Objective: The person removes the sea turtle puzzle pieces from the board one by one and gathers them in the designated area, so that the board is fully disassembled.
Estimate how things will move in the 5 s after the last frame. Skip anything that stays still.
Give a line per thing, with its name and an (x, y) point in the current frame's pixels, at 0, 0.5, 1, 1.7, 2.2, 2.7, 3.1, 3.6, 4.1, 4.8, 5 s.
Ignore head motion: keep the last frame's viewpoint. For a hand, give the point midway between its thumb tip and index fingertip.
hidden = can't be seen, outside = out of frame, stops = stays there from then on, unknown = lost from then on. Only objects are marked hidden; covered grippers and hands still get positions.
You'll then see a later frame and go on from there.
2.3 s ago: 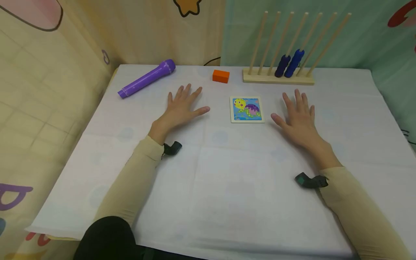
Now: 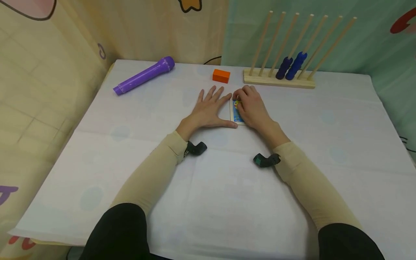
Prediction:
puzzle piece with yellow turtle face: (237, 103) (236, 102) (237, 105) (235, 104) (235, 104) (236, 105) (237, 105) (240, 106) (246, 103) (274, 101) (273, 101)
right hand: (236, 99) (235, 99) (228, 105) (226, 101) (227, 101) (227, 101) (228, 102) (235, 105) (242, 102) (275, 91) (274, 93)

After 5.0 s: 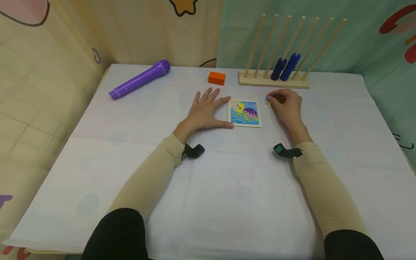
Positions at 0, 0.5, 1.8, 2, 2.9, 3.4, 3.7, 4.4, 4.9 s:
blue and yellow edge puzzle piece: (244, 105) (244, 105) (245, 106) (245, 106) (246, 104) (247, 102) (251, 101) (282, 100) (282, 101)
right hand: (269, 94) (266, 95) (235, 106) (235, 106) (239, 102) (242, 100) (249, 95) (284, 92) (284, 89)

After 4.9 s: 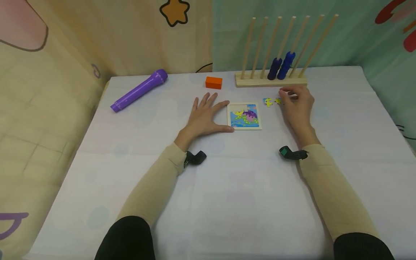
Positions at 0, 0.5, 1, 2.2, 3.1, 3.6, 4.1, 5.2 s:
blue sky corner puzzle piece: (252, 108) (252, 108) (252, 109) (252, 109) (254, 106) (289, 93) (294, 101) (295, 101)
right hand: (281, 89) (252, 103) (246, 110) (246, 110) (248, 103) (284, 89) (296, 92) (233, 114)

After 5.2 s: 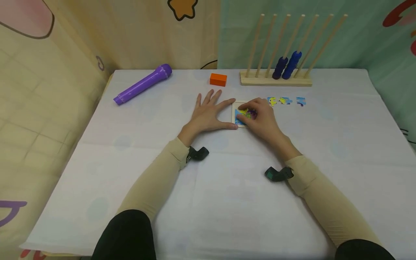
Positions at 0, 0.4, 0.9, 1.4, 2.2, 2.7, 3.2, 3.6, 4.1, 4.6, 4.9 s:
puzzle piece with water and yellow neck: (240, 113) (240, 113) (240, 113) (241, 112) (241, 111) (251, 106) (273, 109) (272, 110) (274, 110) stops
right hand: (237, 112) (238, 112) (234, 111) (236, 110) (238, 108) (253, 101) (278, 101) (275, 104) (249, 108) stops

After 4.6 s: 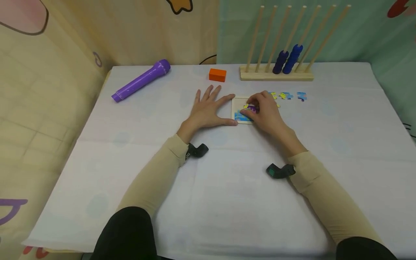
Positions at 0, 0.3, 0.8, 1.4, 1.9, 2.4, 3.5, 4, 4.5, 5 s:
yellow and purple center puzzle piece: (249, 108) (249, 106) (256, 104) (287, 106) (287, 106) hidden (288, 108) stops
puzzle piece with purple turtle shell: (255, 109) (255, 109) (255, 109) (255, 109) (255, 109) (255, 109) (257, 109) (259, 109) (260, 107) (275, 102)
right hand: (245, 106) (245, 104) (258, 96) (291, 96) (291, 98) (262, 105) (253, 106) (254, 106) (255, 106) (269, 100)

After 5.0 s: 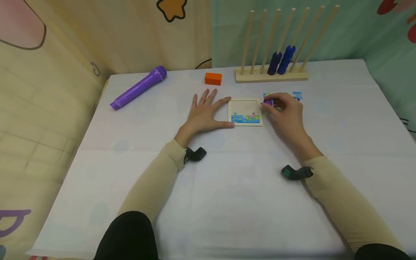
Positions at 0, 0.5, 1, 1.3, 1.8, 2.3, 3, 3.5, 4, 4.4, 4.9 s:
puzzle piece with purple turtle shell: (268, 103) (297, 103) (298, 106) (298, 107) (298, 107) (298, 107) (298, 107) (298, 107) (298, 107) (298, 107) hidden
blue water corner puzzle piece: (237, 119) (237, 119) (237, 119) (237, 119) (237, 119) (237, 119) (236, 120) (236, 119) (236, 119) (239, 118) (268, 116)
right hand: (263, 101) (292, 100) (297, 102) (292, 101) (265, 107) (235, 111) (234, 111) (236, 108) (233, 111) (238, 109) (269, 107)

